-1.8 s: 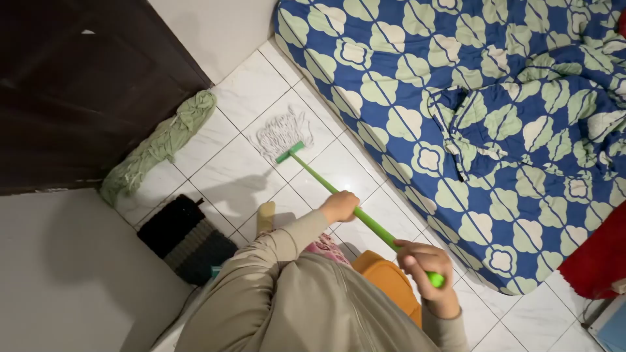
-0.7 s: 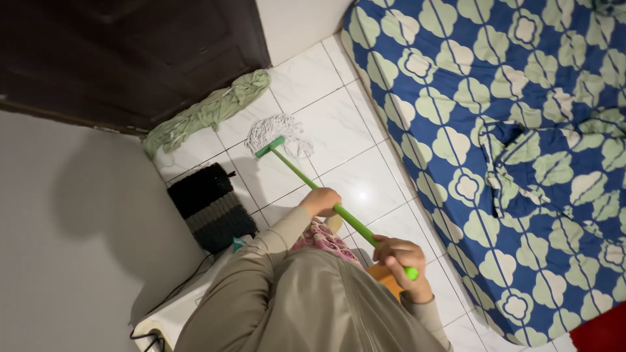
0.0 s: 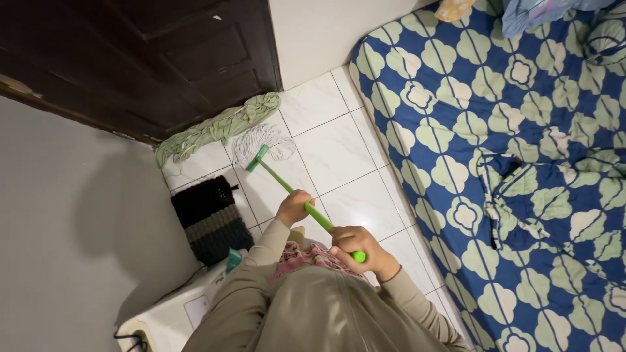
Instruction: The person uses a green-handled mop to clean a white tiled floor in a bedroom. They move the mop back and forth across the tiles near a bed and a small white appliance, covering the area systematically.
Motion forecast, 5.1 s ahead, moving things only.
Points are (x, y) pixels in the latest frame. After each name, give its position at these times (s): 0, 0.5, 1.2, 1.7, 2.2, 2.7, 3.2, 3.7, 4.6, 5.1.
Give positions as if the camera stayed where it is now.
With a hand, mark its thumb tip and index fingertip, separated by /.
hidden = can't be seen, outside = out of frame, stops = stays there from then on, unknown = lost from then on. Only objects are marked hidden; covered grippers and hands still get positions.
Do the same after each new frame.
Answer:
green-handled string mop: (283, 183) (387, 206) (389, 231) (300, 211) (288, 202) (384, 172) (445, 164) (362, 155) (246, 169) (344, 125)
left hand: (314, 201)/(306, 207) (409, 220)/(400, 223) (420, 255)/(412, 256) (338, 220)/(331, 226) (317, 211)/(314, 210) (408, 176)/(401, 181) (466, 184)/(452, 187) (393, 170)/(389, 173) (284, 174)/(280, 173) (375, 126)/(368, 137)
right hand: (331, 248)/(347, 261) (471, 281)/(490, 302) (507, 302)/(494, 321) (386, 274)/(384, 281) (356, 255)/(368, 261) (482, 209)/(500, 221) (552, 195)/(539, 215) (466, 166)/(459, 187) (313, 170)/(328, 176) (430, 115)/(450, 126)

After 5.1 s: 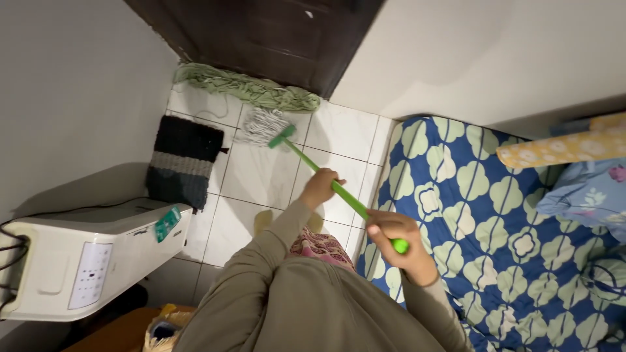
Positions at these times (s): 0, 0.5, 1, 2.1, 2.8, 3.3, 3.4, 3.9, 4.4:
green-handled string mop: (310, 163) (395, 210) (312, 203) (318, 241) (373, 289) (277, 264) (261, 257) (230, 267) (328, 298)
left hand: (346, 185)/(335, 188) (410, 234)/(401, 237) (334, 228)/(331, 231) (342, 245)/(334, 249) (373, 291)/(363, 290) (302, 273)/(297, 276) (288, 266)/(280, 272) (266, 257)/(258, 267) (344, 283)/(334, 291)
right hand: (368, 225)/(380, 249) (461, 284)/(449, 305) (369, 296)/(356, 312) outside outside outside outside outside outside

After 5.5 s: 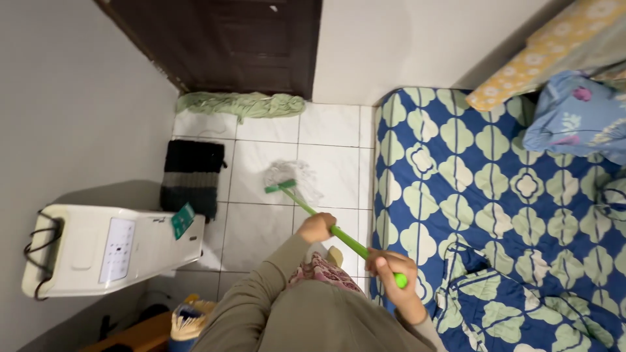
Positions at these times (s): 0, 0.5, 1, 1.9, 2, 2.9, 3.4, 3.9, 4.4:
green-handled string mop: (308, 209) (255, 228) (338, 241) (362, 266) (346, 262) (320, 270) (415, 281) (389, 297) (302, 277)
left hand: (334, 231)/(331, 233) (290, 233)/(283, 239) (362, 247)/(357, 250) (378, 283)/(372, 287) (366, 280)/(359, 282) (338, 263)/(332, 275) (423, 285)/(413, 293) (404, 308)/(398, 311) (331, 281)/(324, 285)
right hand: (380, 260)/(372, 279) (303, 268)/(320, 286) (411, 309)/(428, 329) (440, 333)/outside (422, 328)/(413, 349) (392, 333)/(403, 345) outside outside (380, 346)/outside

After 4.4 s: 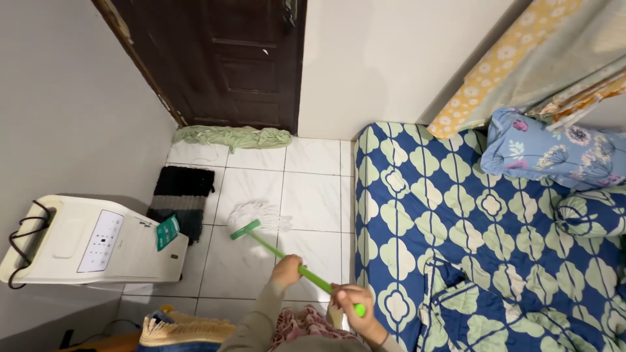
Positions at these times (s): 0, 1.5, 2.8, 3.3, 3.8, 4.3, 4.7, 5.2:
green-handled string mop: (276, 251) (395, 296) (290, 312) (383, 304) (367, 344) (260, 340) (248, 351) (341, 338)
left hand: (307, 266)/(301, 271) (407, 318)/(404, 320) (324, 306)/(318, 312) (405, 316)/(398, 319) outside (293, 348)/(292, 348) (283, 351)/(286, 341) (366, 325)/(357, 327)
right hand: (341, 293)/(334, 308) outside outside outside outside outside outside outside

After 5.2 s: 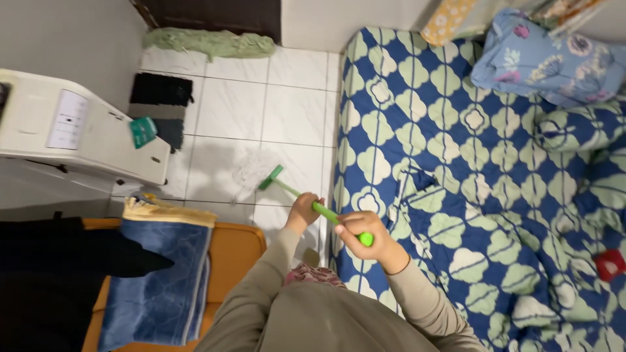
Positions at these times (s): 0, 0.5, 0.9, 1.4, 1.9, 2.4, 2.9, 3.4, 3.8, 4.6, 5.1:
green-handled string mop: (294, 193) (328, 212) (258, 218) (210, 228) (292, 240) (340, 280) (331, 255) (309, 169) (303, 109) (329, 187) (330, 226)
left hand: (325, 200)/(318, 204) (353, 232)/(350, 230) (293, 242)/(294, 238) (250, 233)/(243, 239) (324, 244)/(316, 248) (372, 296)/(358, 302) (358, 279)/(343, 281) (330, 203)/(318, 205) (313, 144)/(315, 140) (350, 219)/(343, 221) (354, 256)/(339, 258)
right hand: (337, 226)/(356, 245) (378, 244)/(382, 276) (318, 261)/(318, 288) (246, 278)/(266, 291) (331, 309)/(352, 329) outside outside (320, 235)/(316, 246) (298, 150)/(301, 165) (347, 240)/(344, 264) (350, 302)/(354, 315)

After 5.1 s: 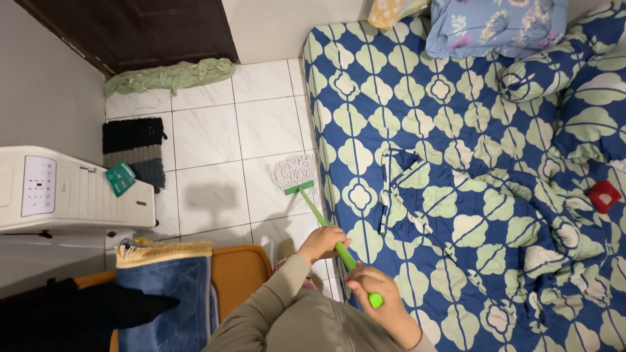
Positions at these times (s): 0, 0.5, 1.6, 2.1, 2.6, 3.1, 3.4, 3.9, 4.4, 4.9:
green-handled string mop: (319, 217) (302, 139) (292, 86) (322, 169) (300, 142) (269, 81) (264, 68) (276, 97) (305, 171) (286, 139)
left hand: (351, 241)/(337, 247) (327, 174)/(319, 179) (314, 123)/(310, 125) (355, 197)/(339, 207) (327, 176)/(319, 180) (292, 124)/(286, 123) (280, 111)/(281, 102) (299, 130)/(292, 134) (334, 193)/(322, 204) (311, 168)/(303, 173)
right hand: (350, 284)/(358, 296) (320, 185)/(323, 194) (305, 112)/(308, 129) (362, 201)/(359, 223) (319, 193)/(325, 203) (271, 114)/(276, 126) (260, 94)/(265, 104) (282, 128)/(288, 141) (327, 207)/(332, 218) (296, 185)/(300, 190)

